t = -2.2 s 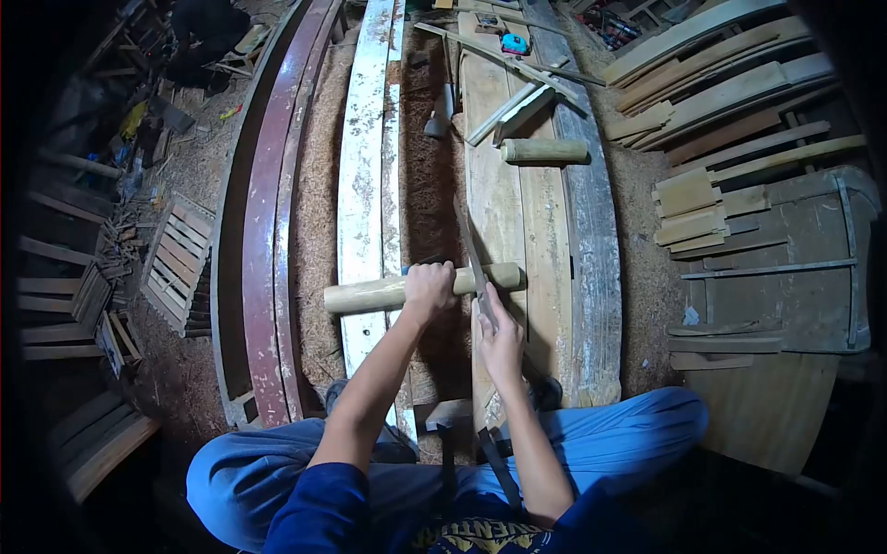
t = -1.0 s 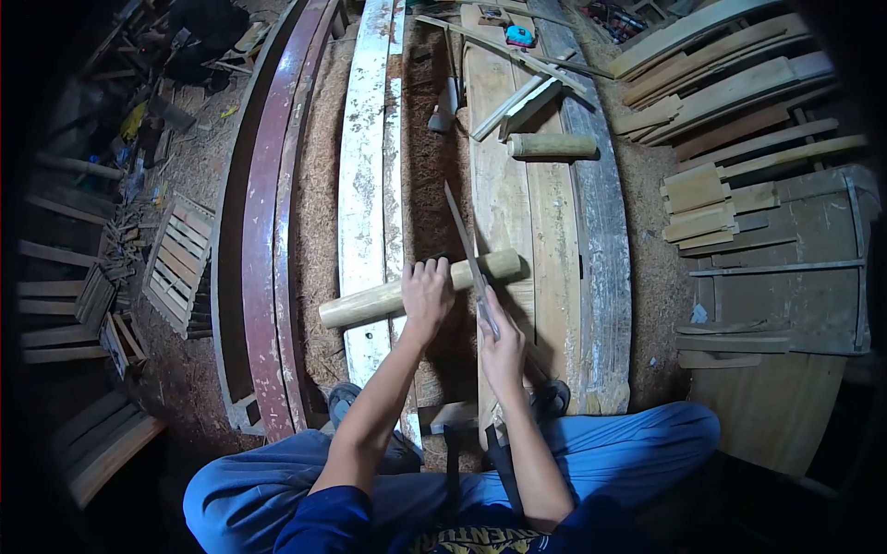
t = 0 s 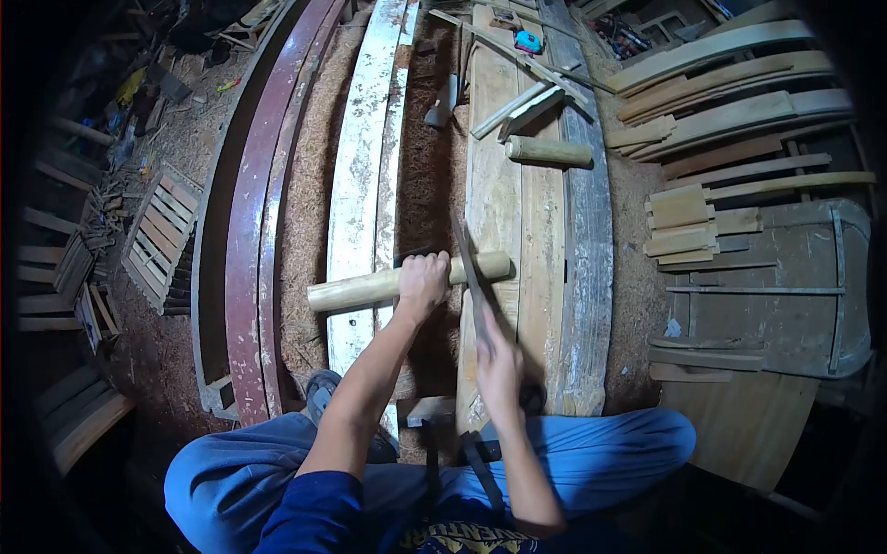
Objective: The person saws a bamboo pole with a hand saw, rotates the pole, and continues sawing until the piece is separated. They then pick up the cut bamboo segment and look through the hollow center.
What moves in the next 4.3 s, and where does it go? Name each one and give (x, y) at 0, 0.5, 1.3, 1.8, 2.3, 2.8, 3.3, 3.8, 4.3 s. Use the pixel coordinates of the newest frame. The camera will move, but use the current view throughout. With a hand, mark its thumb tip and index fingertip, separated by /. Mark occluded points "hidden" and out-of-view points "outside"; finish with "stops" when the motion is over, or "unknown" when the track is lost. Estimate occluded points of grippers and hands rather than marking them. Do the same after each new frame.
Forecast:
long bamboo pole: (409, 281) (409, 280) (411, 285) (421, 296) (387, 267) (422, 207) (421, 232) (413, 190) (444, 186)
hand saw: (475, 291) (478, 294) (481, 295) (482, 274) (511, 252) (547, 323) stops
left hand: (445, 283)/(439, 263) (442, 272)/(437, 254) (442, 278)/(439, 269) (453, 289)/(451, 283) (412, 259)/(414, 248) (442, 212)/(458, 188) (453, 237)/(458, 222) (453, 225)/(463, 178) (444, 202)/(468, 149)
right hand: (483, 339)/(490, 301) (493, 346)/(496, 308) (492, 349)/(494, 311) (488, 310)/(495, 275) (509, 304)/(521, 275) (544, 277)/(588, 209) (512, 276)/(524, 235) (527, 233)/(522, 198) (544, 230)/(545, 188)

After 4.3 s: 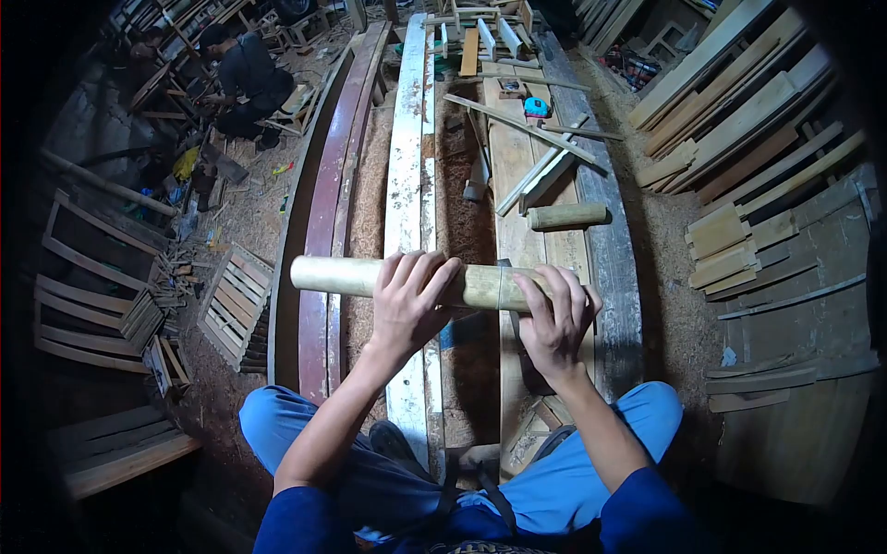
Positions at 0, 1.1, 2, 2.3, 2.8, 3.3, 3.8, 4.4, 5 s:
long bamboo pole: (443, 284) (455, 281) (516, 299) (512, 297) (499, 287) (502, 280) (446, 273) (436, 286) (446, 321)
left hand: (447, 295)/(454, 257) (475, 309)/(491, 256) (495, 319)/(514, 258) (488, 318)/(508, 254) (480, 322)/(488, 259) (494, 312)/(489, 258) (471, 299)/(470, 246) (457, 303)/(448, 250) (395, 306)/(378, 291)
right hand: (531, 303)/(518, 275) (543, 299)/(522, 285) (515, 322)/(540, 273) (509, 323)/(529, 277) (492, 314)/(520, 260) (479, 314)/(531, 251) (494, 301)/(496, 260) (488, 291)/(515, 238) (457, 352)/(458, 303)

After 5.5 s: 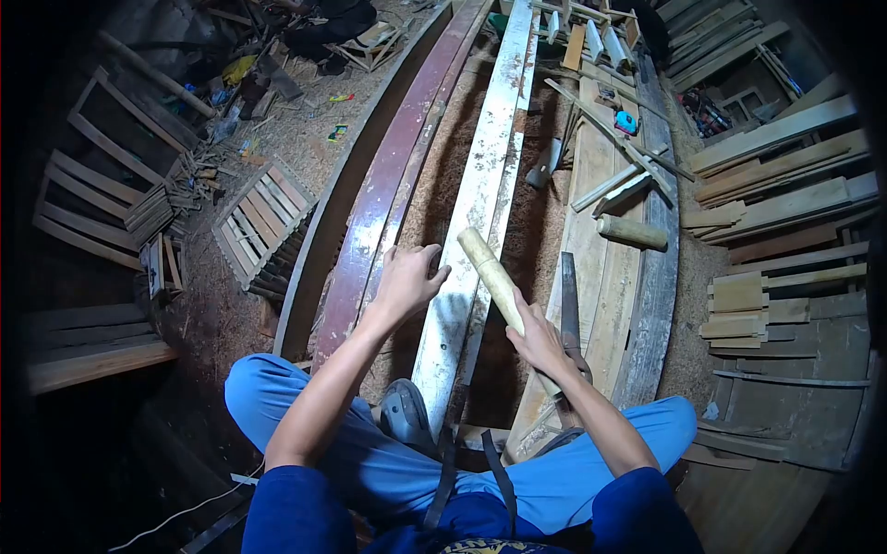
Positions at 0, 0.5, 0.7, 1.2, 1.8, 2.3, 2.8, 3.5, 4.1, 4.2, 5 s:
long bamboo pole: (510, 305) (508, 302) (503, 286) (504, 295) (510, 311) (562, 290) (589, 314) (574, 292) (556, 271) (554, 268) (522, 279)
left hand: (449, 270)/(436, 249) (457, 276)/(447, 254) (457, 277)/(448, 253) (455, 280)/(447, 254) (464, 287)/(455, 254) (562, 276)/(539, 236) (596, 330)/(613, 276) (581, 324)/(613, 275) (569, 304)/(604, 261) (562, 301)/(597, 257) (561, 314)/(556, 264)
right hand: (511, 332)/(520, 288) (507, 327)/(510, 281) (503, 325)/(514, 276) (501, 323)/(513, 274) (503, 330)/(509, 281) (547, 343)/(592, 290) (637, 330)/(663, 292) (633, 333)/(642, 302) (623, 319)/(635, 286) (616, 318)/(631, 283) (577, 319)/(600, 282)

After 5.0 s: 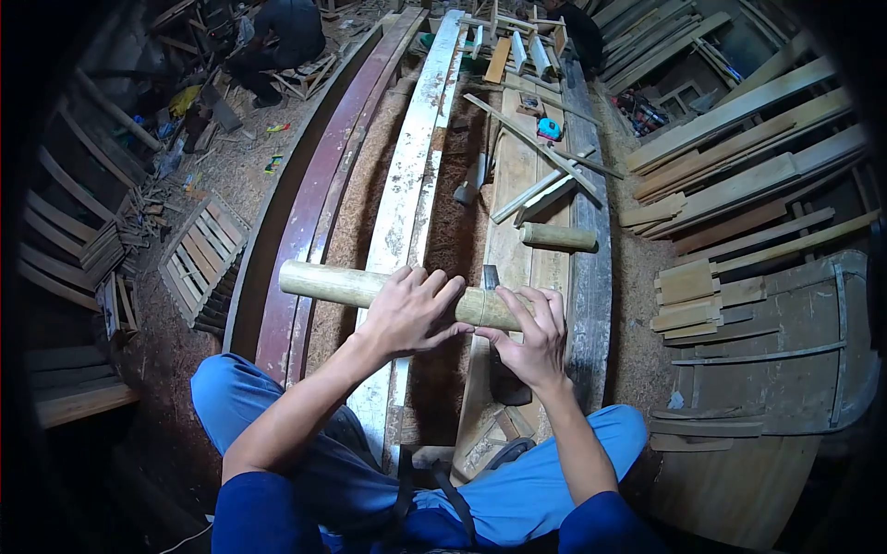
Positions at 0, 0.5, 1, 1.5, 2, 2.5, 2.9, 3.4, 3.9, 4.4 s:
long bamboo pole: (420, 296) (418, 302) (401, 311) (396, 316) (403, 324) (407, 323) (410, 334) (412, 330) (403, 332) (410, 324)
hand saw: (499, 349) (499, 349) (501, 335) (458, 332) (456, 343) (459, 339) (460, 351) (461, 337) (456, 336) (462, 339)
left hand: (465, 327)/(455, 278) (450, 325)/(454, 284) (427, 322)/(435, 290) (432, 327)/(429, 297) (438, 337)/(435, 308) (427, 324)/(433, 314) (431, 338)/(435, 328) (437, 328)/(439, 322) (421, 332)/(428, 320) (437, 338)/(433, 314)
right hand: (482, 331)/(500, 291) (483, 328)/(501, 283) (489, 388)/(505, 350) (462, 366)/(471, 354) (456, 379)/(470, 364) (462, 367)/(471, 349) (463, 389)/(474, 374) (466, 371)/(475, 351) (463, 368)/(472, 353) (466, 379)/(479, 361)

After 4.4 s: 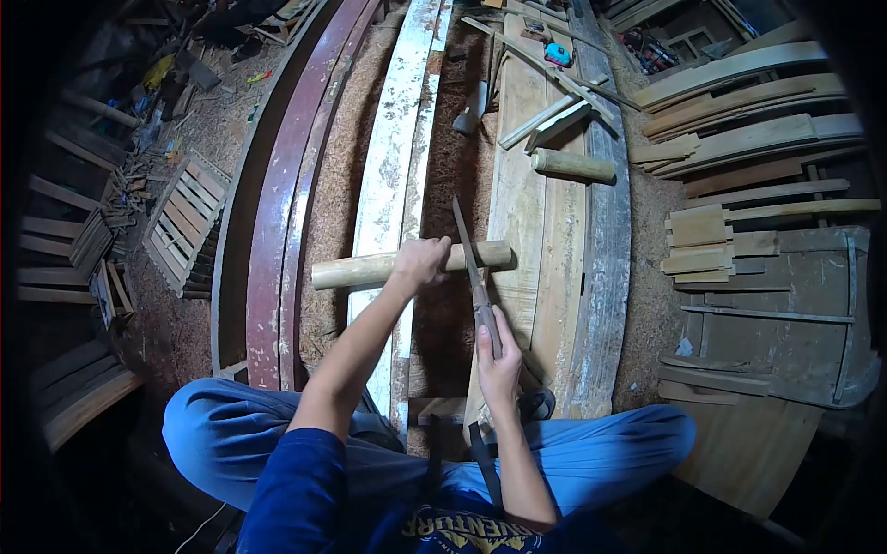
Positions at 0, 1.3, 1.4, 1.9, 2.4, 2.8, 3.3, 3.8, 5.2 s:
long bamboo pole: (412, 265) (426, 273) (426, 273) (427, 272) (427, 270) (429, 275) (427, 276) (432, 269) (431, 277)
hand saw: (475, 280) (492, 287) (492, 299) (493, 293) (496, 325) (492, 289) (497, 326) (508, 319) (493, 288)
left hand: (443, 279)/(438, 252) (454, 273)/(456, 265) (454, 277)/(455, 268) (454, 277)/(457, 265) (455, 275)/(456, 265) (455, 276)/(455, 270) (459, 287)/(455, 272) (459, 273)/(459, 262) (463, 293)/(461, 274)
right hand: (481, 328)/(495, 305) (498, 324)/(504, 307) (494, 341)/(504, 323) (498, 330)/(506, 314) (499, 367)/(509, 346) (494, 327)/(503, 308) (494, 367)/(505, 346) (515, 361)/(520, 343) (490, 329)/(501, 310)

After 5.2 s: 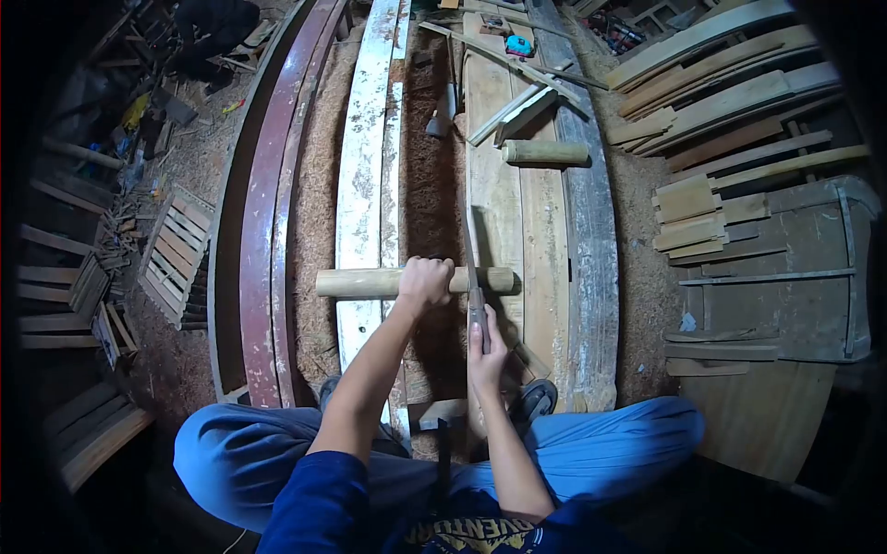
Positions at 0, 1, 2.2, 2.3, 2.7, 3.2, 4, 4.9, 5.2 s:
hand saw: (474, 284) (480, 310) (487, 308) (481, 291) (485, 287) (483, 293) (502, 317) (489, 318) (485, 319)
left hand: (448, 293)/(444, 275) (446, 290)/(441, 271) (449, 286)/(446, 271) (449, 286)/(446, 271) (452, 285)/(451, 270) (456, 295)/(455, 274) (458, 283)/(455, 268) (436, 263)/(439, 254) (442, 281)/(437, 248)
right hand: (476, 325)/(485, 305) (488, 346)/(495, 328) (497, 343)/(504, 326) (488, 320)/(495, 305) (490, 318)/(498, 305) (483, 332)/(493, 312) (510, 356)/(519, 338) (499, 358)/(504, 337) (499, 364)/(511, 338)

